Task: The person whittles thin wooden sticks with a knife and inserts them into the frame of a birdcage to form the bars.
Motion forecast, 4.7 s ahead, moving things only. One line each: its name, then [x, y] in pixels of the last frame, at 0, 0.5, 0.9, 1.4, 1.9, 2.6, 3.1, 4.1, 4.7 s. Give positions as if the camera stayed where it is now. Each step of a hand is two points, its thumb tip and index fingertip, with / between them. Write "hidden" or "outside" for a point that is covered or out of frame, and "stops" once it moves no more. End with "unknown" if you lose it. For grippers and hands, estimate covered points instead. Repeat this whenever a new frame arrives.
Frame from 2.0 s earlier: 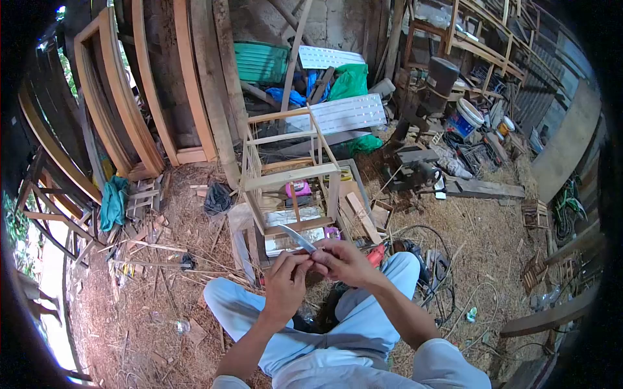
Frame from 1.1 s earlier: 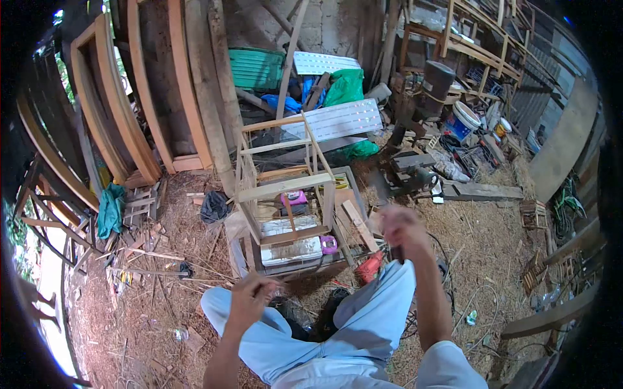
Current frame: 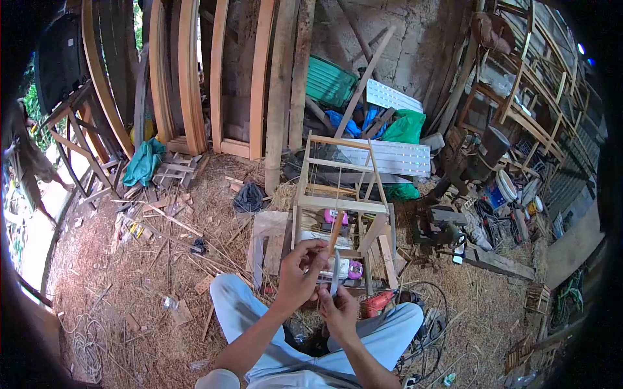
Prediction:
knife with black handle: [335, 279] [353, 259] [370, 266] [364, 277] [440, 256] [375, 277] [364, 271] [378, 272] [360, 282]
thin wooden stick: [321, 275] [338, 269] [351, 286] [349, 286] [335, 294] [353, 292] [350, 287] [353, 294] [345, 293]
left hand: [325, 251]/[322, 243] [335, 262]/[333, 258] [336, 292]/[335, 290] [332, 287]/[332, 285] [311, 300]/[312, 299] [327, 301]/[328, 298] [337, 289]/[337, 290] [332, 300]/[332, 298] [334, 295]/[335, 292]
right hand: [322, 289]/[319, 287] [361, 263]/[350, 243] [375, 269]/[363, 280] [373, 279]/[356, 271] [442, 251]/[431, 252] [382, 277]/[371, 286] [370, 276]/[355, 274] [380, 276]/[368, 283] [364, 285]/[350, 283]

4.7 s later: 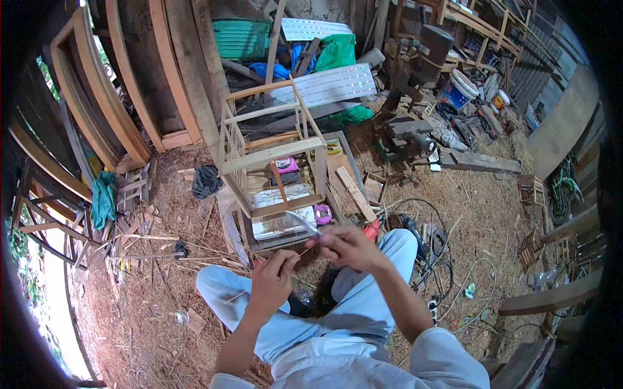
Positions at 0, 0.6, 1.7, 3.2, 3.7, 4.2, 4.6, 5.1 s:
knife with black handle: [317, 234] [344, 192] stops
thin wooden stick: [306, 252] [297, 245] [343, 171] [334, 197] [337, 194] [330, 179] [302, 186] [297, 183]
left hand: [295, 258]/[294, 254] [264, 243]/[265, 240] [275, 191]/[268, 180] [265, 193]/[263, 198] [265, 198]/[264, 196] [259, 195]/[263, 187] [255, 203]/[257, 190] [230, 200]/[223, 190]
right hand: [322, 236]/[308, 238] [339, 199]/[340, 187] [310, 184]/[308, 186] [296, 187]/[294, 188] [296, 185]/[292, 187] [310, 183]/[311, 192] [275, 203]/[264, 187] [265, 195]/[263, 192]

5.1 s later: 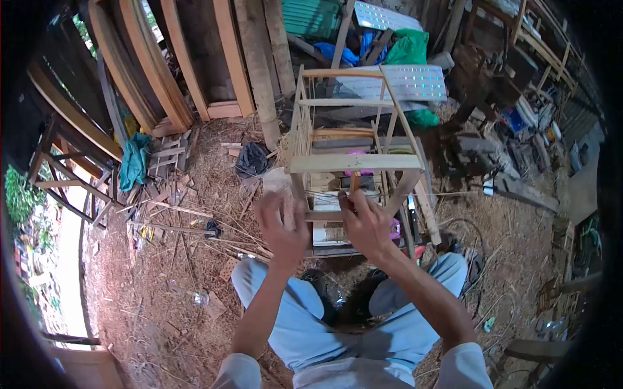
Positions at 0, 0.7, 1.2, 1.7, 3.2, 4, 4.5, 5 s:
thin wooden stick: [389, 197] [399, 206] [397, 214] [393, 215] [392, 215] [392, 215] [392, 211] [416, 201]
left hand: [303, 202]/[298, 190] [309, 214]/[302, 199] [309, 213]/[300, 201] [309, 214]/[297, 207] [308, 216]/[299, 203] [304, 217]/[295, 205] [307, 214]/[297, 202] [405, 200]/[406, 191]
right hand: [347, 204]/[346, 200] [339, 219]/[334, 201] [328, 220]/[325, 203] [333, 214]/[330, 200] [331, 223]/[330, 202] [326, 219]/[320, 202] [368, 242]/[370, 224] [425, 203]/[432, 194]

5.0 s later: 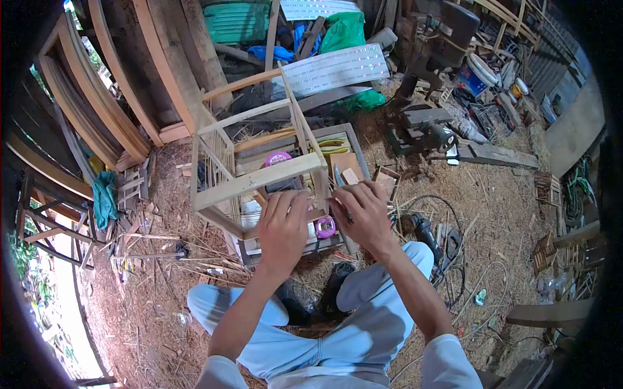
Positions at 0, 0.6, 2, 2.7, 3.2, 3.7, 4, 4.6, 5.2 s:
thin wooden stick: [321, 200] [323, 193] [324, 202] [322, 201] [313, 203] [315, 202] [322, 203] [320, 213] [309, 215]
left hand: [307, 203]/[304, 193] [311, 200]/[311, 193] [319, 207]/[320, 197] [315, 196]/[316, 191] [314, 194]/[304, 194] [317, 192]/[306, 193] [309, 202]/[308, 197] [309, 211]/[309, 207] [300, 210]/[301, 205]
right hand: [336, 200]/[340, 190] [329, 199]/[337, 192] [334, 192]/[331, 192] [330, 208]/[326, 197] [315, 205]/[314, 202] [323, 207]/[323, 201] [337, 202]/[336, 198] [329, 215]/[329, 212] [316, 216]/[317, 210]

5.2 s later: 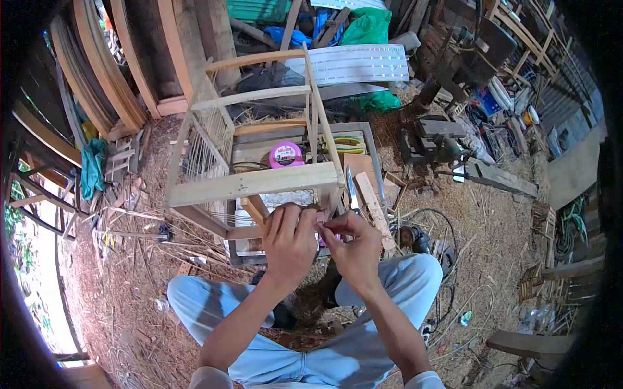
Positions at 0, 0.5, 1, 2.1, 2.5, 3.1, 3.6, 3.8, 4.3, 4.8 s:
thin wooden stick: [319, 224] [320, 222] [317, 226] [303, 208] [318, 210] [322, 220] [317, 221] [310, 218] stops
left hand: [310, 217]/[312, 211] [314, 217]/[313, 207] [305, 222]/[308, 211] [314, 214]/[317, 204] [308, 218]/[311, 208] [311, 222]/[308, 214] [311, 224]/[300, 218] [306, 223]/[295, 218] [303, 223]/[292, 220] [304, 225]/[297, 225]
right hand: [326, 225]/[328, 218] [327, 234]/[322, 220] [331, 234]/[331, 220] [331, 267]/[328, 263] [331, 212]/[345, 179] [324, 219]/[325, 198] [325, 216]/[327, 207] [323, 216]/[324, 208] [320, 218]/[322, 209] [317, 220]/[320, 209]

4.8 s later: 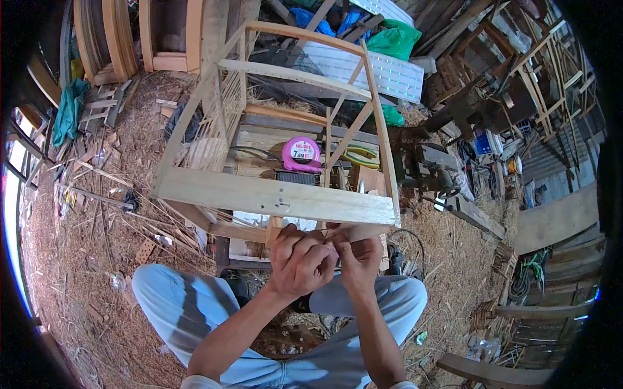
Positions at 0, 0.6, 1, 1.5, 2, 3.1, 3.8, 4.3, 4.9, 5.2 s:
thin wooden stick: [329, 230] [326, 230] [324, 231] [301, 250] [301, 248] [312, 236] [312, 236] [327, 219] [347, 228] [350, 233]
left hand: [328, 241]/[326, 243] [326, 242]/[323, 246] [323, 245]/[318, 246] [275, 250]/[263, 242] [286, 245]/[265, 236] [309, 216]/[287, 162] [306, 258]/[312, 246] [355, 233]/[344, 225] [351, 228]/[347, 221] [359, 226]/[355, 219]
right hand: [338, 236]/[343, 226] [334, 237]/[340, 224] [336, 237]/[344, 222] [337, 256]/[347, 243] [332, 251]/[335, 246] [424, 243]/[417, 239] [359, 221]/[344, 218] [365, 222]/[370, 195] [361, 224]/[364, 216] [362, 227]/[368, 217]

